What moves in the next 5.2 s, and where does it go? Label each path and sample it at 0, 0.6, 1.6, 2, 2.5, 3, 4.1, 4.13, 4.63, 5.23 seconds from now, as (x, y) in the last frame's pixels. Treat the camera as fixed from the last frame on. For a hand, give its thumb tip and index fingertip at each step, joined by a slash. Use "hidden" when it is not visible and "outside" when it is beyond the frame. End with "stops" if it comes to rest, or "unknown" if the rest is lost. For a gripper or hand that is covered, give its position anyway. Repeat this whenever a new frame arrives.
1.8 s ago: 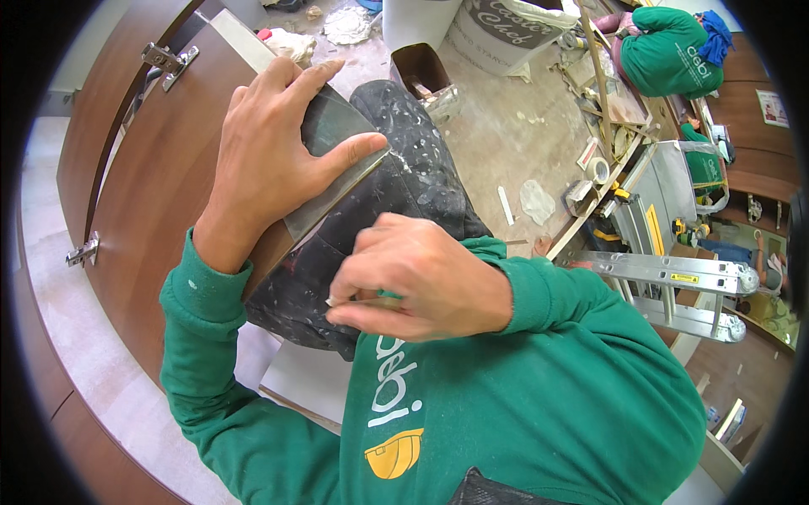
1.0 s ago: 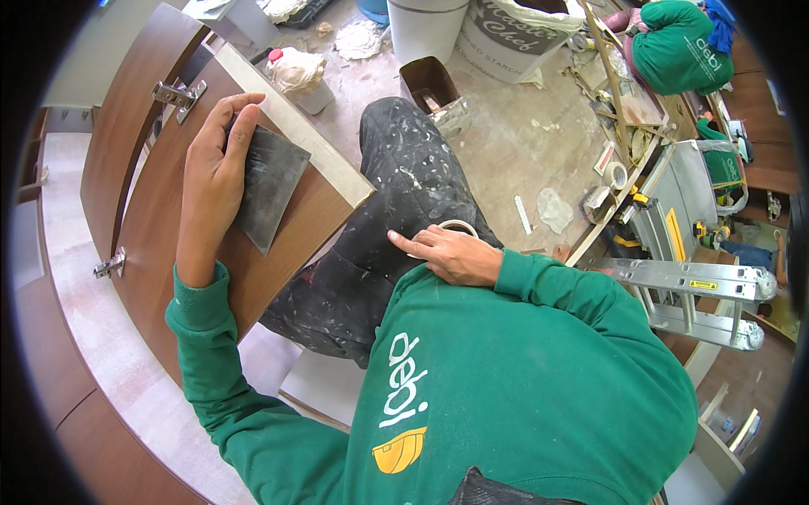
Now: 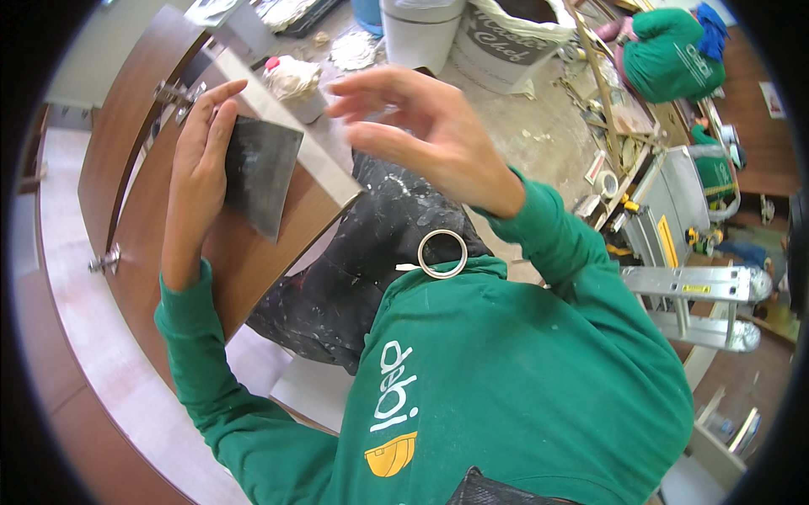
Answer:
dark metal scraper blade: (260, 170) (360, 120) (398, 139) (375, 158) (368, 161) (372, 155) (359, 161) (358, 161) (376, 158) (380, 154)
left hand: (230, 100)/(245, 80) (335, 143)/(325, 126) (344, 142)/(328, 143) (333, 144)/(334, 138) (331, 145)/(334, 135) (331, 145)/(336, 130) (348, 155)/(324, 163) (349, 154)/(324, 162) (353, 151)/(325, 162) (338, 143)/(332, 143)
right hand: (350, 145)/(335, 91) (404, 100)/(389, 4) (406, 165)/(368, 130) (384, 183)/(354, 149) (375, 183)/(344, 150) (371, 163)/(351, 141) (356, 166)/(347, 150) (355, 167)/(346, 151) (376, 149)/(371, 143) (381, 144)/(372, 140)

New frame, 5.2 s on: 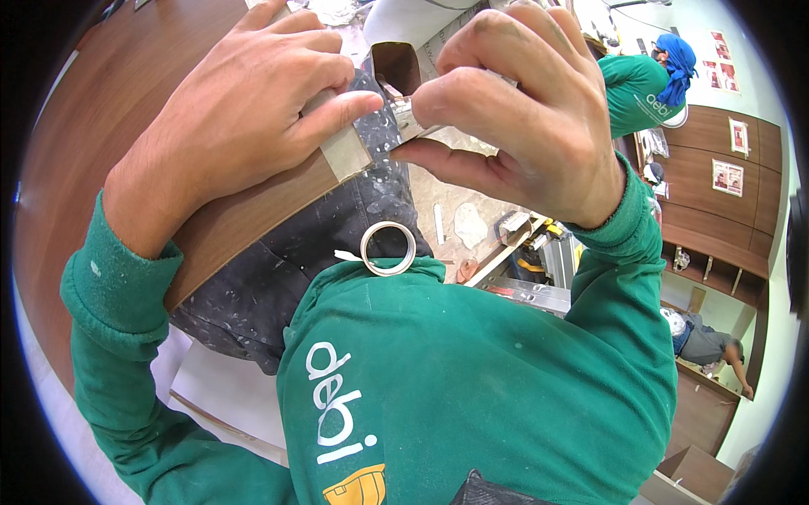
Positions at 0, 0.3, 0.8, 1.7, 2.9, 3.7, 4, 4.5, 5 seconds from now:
dark metal scraper blade: (432, 129) (445, 120) (413, 130) (404, 136) (429, 130) (507, 202) (522, 207) (516, 204) (510, 199)
left hand: (355, 92)/(336, 89) (351, 86)/(331, 89) (363, 110)/(319, 109) (367, 107)/(323, 111) (368, 109)/(318, 107) (331, 173)/(350, 146) (335, 161)/(348, 134) (326, 157)/(339, 141) (324, 169)/(349, 147)
right hand: (428, 115)/(443, 107) (449, 109)/(459, 95) (413, 132)/(417, 117) (410, 132)/(414, 118) (431, 113)/(443, 103) (500, 191)/(515, 186) (516, 197)/(529, 193) (508, 191)/(526, 189) (508, 183)/(522, 183)

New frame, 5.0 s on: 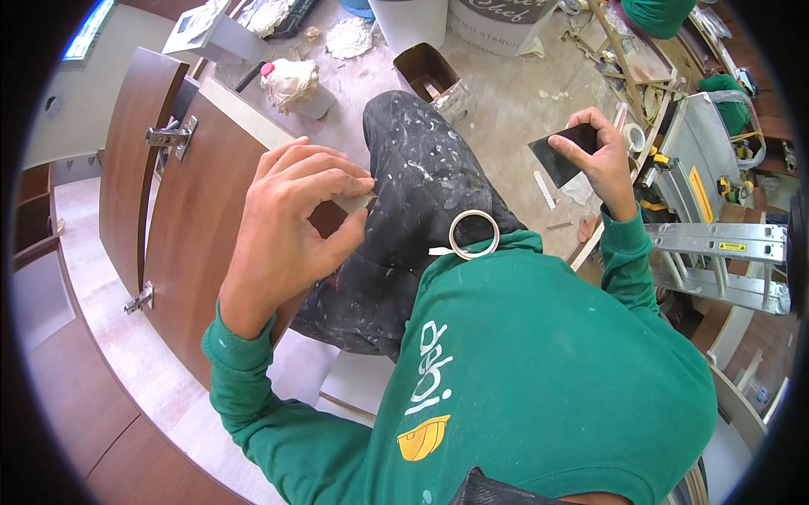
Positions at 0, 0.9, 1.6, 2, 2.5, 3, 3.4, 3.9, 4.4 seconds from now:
left hand: (350, 211)/(360, 189) (344, 211)/(363, 197) (346, 211)/(369, 189) (340, 212)/(363, 199) (345, 205)/(367, 193) (346, 211)/(366, 188) (349, 183)/(372, 160) (348, 205)/(355, 177) (345, 202)/(349, 183)

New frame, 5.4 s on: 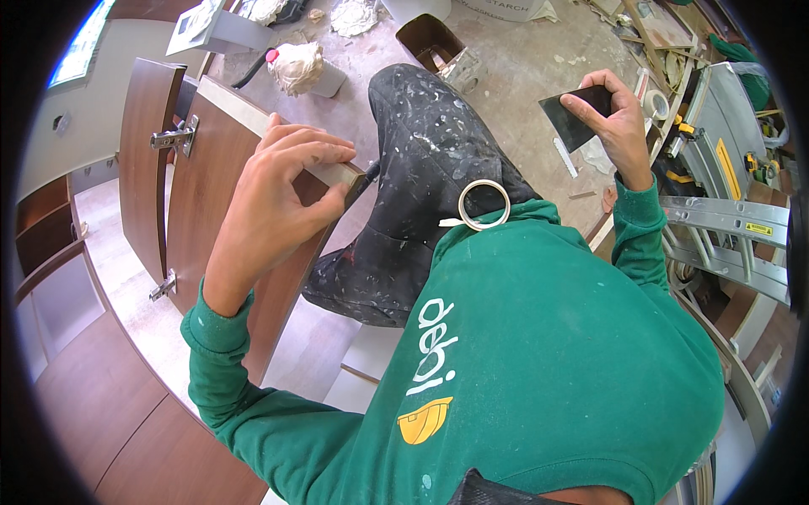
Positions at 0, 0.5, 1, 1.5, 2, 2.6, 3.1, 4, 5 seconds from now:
dark metal scraper blade: (575, 117) (574, 118) (573, 119) (575, 119) (577, 121) (573, 115) (507, 125) (454, 239) (454, 239)
roll of masking tape: (484, 205) (484, 205) (484, 205) (484, 205) (484, 205) (484, 205) (484, 205) (485, 205) (308, 397)
left hand: (327, 188)/(342, 159) (320, 197)/(344, 156) (322, 197)/(345, 156) (321, 195)/(345, 156) (341, 174)/(341, 154) (483, 254)/(482, 170) (435, 239)/(405, 212) (258, 397)/(259, 378) (327, 396)/(319, 381)
right hand: (564, 98)/(580, 92) (563, 99)/(580, 93) (563, 99)/(579, 91) (563, 99)/(580, 92) (565, 100)/(581, 94) (564, 94)/(582, 90) (493, 93)/(490, 77) (513, 226)/(502, 221) (335, 391)/(316, 389)

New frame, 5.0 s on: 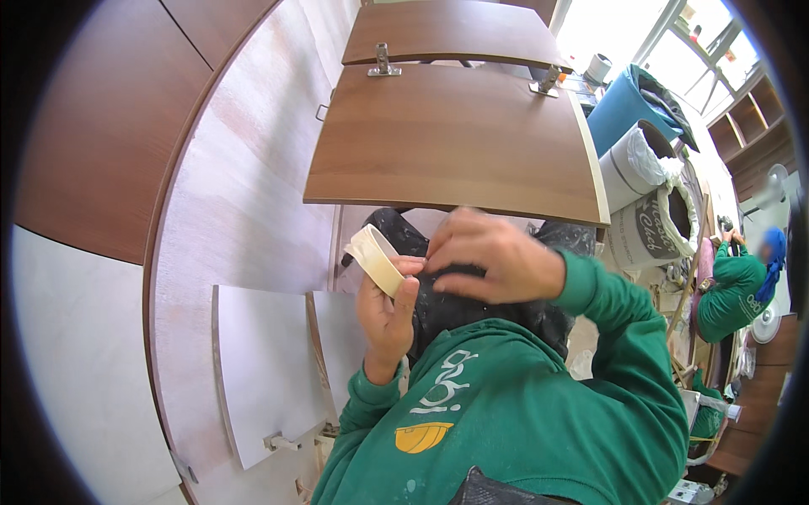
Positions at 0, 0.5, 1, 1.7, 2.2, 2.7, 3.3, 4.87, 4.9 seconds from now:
roll of masking tape: (377, 260) (289, 181) (289, 190) (289, 191) (292, 192) (290, 196) (293, 196) (254, 231) (270, 229)
left hand: (411, 280)/(410, 264) (315, 176)/(308, 185) (318, 185)/(307, 191) (310, 184)/(304, 189) (310, 188)/(302, 195) (309, 191)/(302, 199) (314, 190)/(305, 199) (273, 236)/(287, 231) (281, 234)/(294, 230)
right hand: (448, 284)/(438, 262) (343, 132)/(352, 96) (314, 98)/(337, 68) (451, 99)/(470, 67) (377, 99)/(387, 65) (397, 102)/(408, 68) (439, 108)/(456, 74) (307, 227)/(307, 202) (297, 207)/(297, 184)

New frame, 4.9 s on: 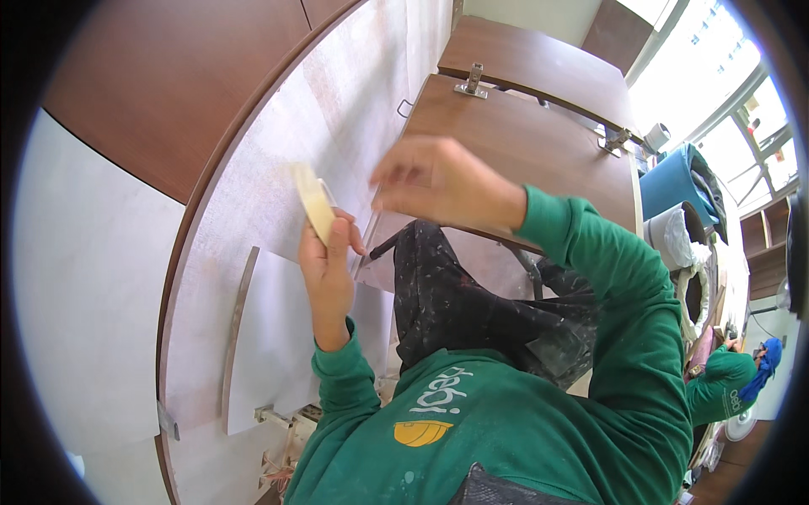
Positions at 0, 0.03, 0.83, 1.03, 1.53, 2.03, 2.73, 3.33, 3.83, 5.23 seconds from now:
roll of masking tape: (317, 210) (336, 213) (370, 227) (361, 263) (361, 268) (383, 262) (379, 261) (378, 260) (378, 259) (377, 251)
left hand: (336, 221)/(349, 219) (346, 222)/(358, 220) (376, 227)/(385, 233) (359, 250)/(362, 253) (358, 235)/(371, 235) (379, 223)/(388, 228) (383, 213)/(385, 229) (380, 212)/(381, 229) stops
right hand: (380, 224)/(380, 198) (377, 203)/(377, 178) (388, 135)/(388, 125) (437, 20)/(442, 21) (425, 52)/(426, 50) (432, 78)/(436, 76) (429, 77)/(436, 77) (428, 77)/(434, 77) (428, 77)/(434, 77) (441, 91)/(424, 78)

